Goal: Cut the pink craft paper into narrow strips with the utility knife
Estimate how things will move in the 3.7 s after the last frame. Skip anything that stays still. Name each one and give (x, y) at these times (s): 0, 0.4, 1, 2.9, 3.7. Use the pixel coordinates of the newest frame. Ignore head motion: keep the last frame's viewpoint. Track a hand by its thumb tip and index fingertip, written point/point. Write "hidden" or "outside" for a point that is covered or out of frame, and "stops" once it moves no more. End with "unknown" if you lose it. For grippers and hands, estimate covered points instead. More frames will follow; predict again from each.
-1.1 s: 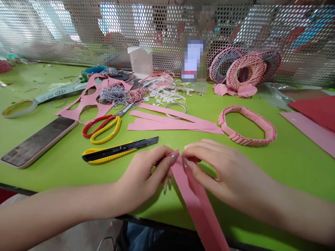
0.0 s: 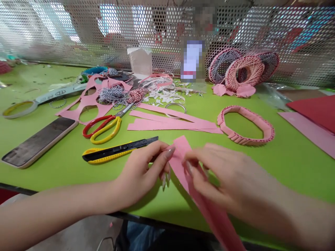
yellow and black utility knife: (119, 151) (119, 151) (119, 151) (119, 151) (124, 142)
pink paper strip: (205, 195) (205, 196) (205, 198) (246, 214) (205, 169)
left hand: (174, 151)/(173, 162) (173, 153)/(173, 164) (174, 153)/(174, 165) (180, 153)/(170, 159) (120, 149)/(118, 143)
right hand: (191, 168)/(186, 173) (189, 157)/(180, 163) (190, 158)/(183, 166) unknown

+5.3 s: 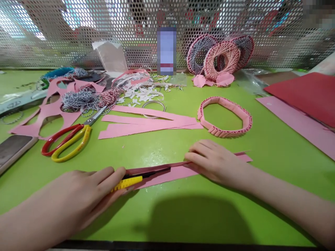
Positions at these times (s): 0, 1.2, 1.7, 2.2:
pink paper strip: (183, 170) (185, 171) (185, 168) (179, 177)
right hand: (186, 163)/(187, 162) (187, 163)/(187, 161) (212, 159)/(224, 161) (191, 170)/(197, 173)

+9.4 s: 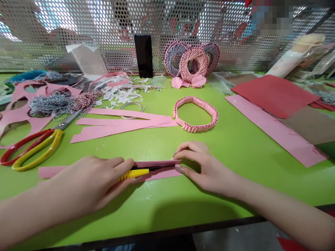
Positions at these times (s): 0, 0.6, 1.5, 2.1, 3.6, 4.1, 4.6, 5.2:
yellow and black utility knife: (135, 173) (131, 170) (135, 153) (141, 151) hidden hidden (89, 142) (117, 140)
pink paper strip: (111, 172) (124, 156) (126, 149) (129, 149) (125, 151) (124, 152) (116, 151) (109, 160)
left hand: (135, 176)/(130, 176) (126, 174)/(127, 173) (139, 154)/(136, 158) (143, 152)/(137, 157) unknown
right hand: (178, 166)/(174, 164) (180, 169)/(170, 159) (171, 163)/(163, 152) (169, 164)/(161, 150) (169, 165)/(162, 152) (170, 165)/(163, 152) (166, 162)/(164, 138) (144, 155)/(155, 156)

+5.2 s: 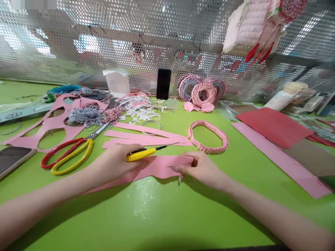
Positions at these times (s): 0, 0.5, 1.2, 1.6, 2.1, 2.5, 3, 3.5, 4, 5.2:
yellow and black utility knife: (145, 153) (122, 116) (116, 124) (137, 142) (120, 129) (124, 129) (129, 131) (147, 148) stops
pink paper strip: (139, 172) (124, 138) (141, 154) (149, 165) (135, 148) (136, 145) (134, 141) (149, 157) (149, 158) (149, 160)
pink paper strip: hidden hidden hidden (166, 173) (173, 167) (183, 177) (174, 182) (169, 183) (167, 186) (170, 193)
left hand: (148, 160)/(147, 157) (131, 133)/(124, 127) (135, 139)/(123, 137) (151, 161)/(141, 152) (137, 146)/(128, 138) (139, 145)/(131, 138) (139, 147)/(127, 140) (159, 173)/(150, 159) (160, 173)/(147, 162) (161, 181)/(149, 166)
right hand: (171, 170)/(178, 172) (175, 173)/(179, 172) (170, 192)/(174, 183) (151, 151)/(158, 166) (160, 143)/(174, 159) (170, 167)/(162, 168) (168, 168)/(170, 176) (162, 173)/(174, 183) (160, 176)/(173, 186) (163, 180)/(175, 190)

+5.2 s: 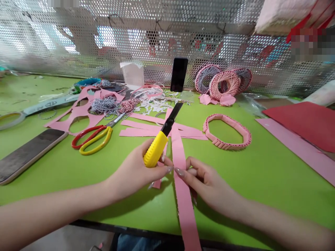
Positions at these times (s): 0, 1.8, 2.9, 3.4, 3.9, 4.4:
yellow and black utility knife: (162, 138) (111, 186) (136, 150) (139, 163) (144, 131) (128, 118)
pink paper strip: (163, 148) (160, 144) (162, 147) (177, 171) (224, 167) (191, 150)
pink paper strip: (182, 181) (201, 174) (201, 174) (201, 174) (201, 174) (204, 172)
left hand: (174, 169)/(163, 154) (107, 207)/(110, 187) (137, 158)/(134, 155) (139, 168)/(136, 159) (152, 147)/(144, 141) (136, 132)/(127, 128)
right hand: (176, 168)/(187, 180) (157, 164)/(150, 161) (157, 154)/(153, 151) (187, 176)/(174, 177) (194, 172)/(197, 156) (191, 159)/(189, 147)

